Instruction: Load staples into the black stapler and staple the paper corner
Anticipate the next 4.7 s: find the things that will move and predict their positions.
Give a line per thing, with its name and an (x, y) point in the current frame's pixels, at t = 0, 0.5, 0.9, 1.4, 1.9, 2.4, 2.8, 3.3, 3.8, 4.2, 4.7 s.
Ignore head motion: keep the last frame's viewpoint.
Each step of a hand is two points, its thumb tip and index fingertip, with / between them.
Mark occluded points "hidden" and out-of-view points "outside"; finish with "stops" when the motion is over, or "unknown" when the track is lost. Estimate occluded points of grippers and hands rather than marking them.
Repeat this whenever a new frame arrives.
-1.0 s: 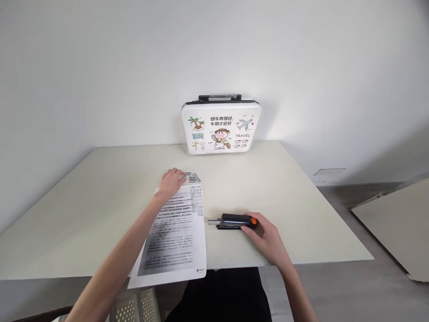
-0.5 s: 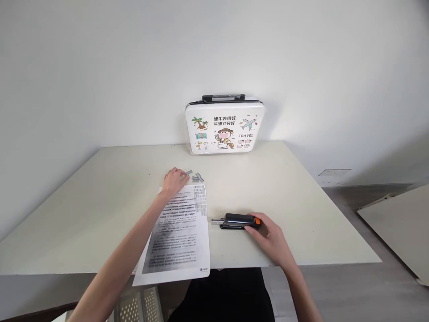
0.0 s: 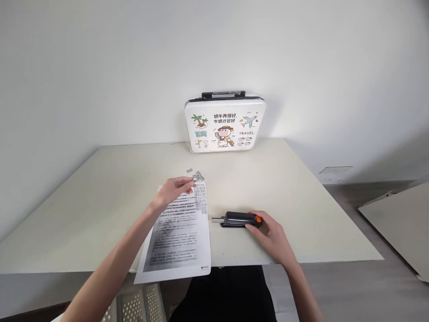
printed paper sheets: (178, 232) (178, 232) (178, 232) (178, 232) (178, 232) (178, 232) (177, 228) (194, 238) (193, 242) (199, 242) (202, 243)
silver staple strip: (193, 182) (219, 218) (218, 218) (218, 219) hidden hidden hidden hidden hidden hidden hidden
left hand: (195, 184)/(195, 184) (220, 222)/(221, 217) (219, 220)/(221, 217) (219, 222)/(220, 218) (221, 230)/(222, 227) (226, 226)/(225, 216) (190, 274)/(202, 242) (206, 291)/(225, 265) (227, 237)/(228, 204) (234, 239)/(233, 207) (235, 239)/(234, 207)
right hand: (249, 224)/(248, 216) (249, 223)/(249, 216) (249, 223)/(248, 215) (249, 223)/(249, 215) (249, 225)/(248, 218) (247, 227)/(247, 221) (246, 227)/(247, 221) (246, 229)/(247, 221) (227, 203)/(223, 202) (222, 206)/(220, 201) (220, 208)/(219, 202)

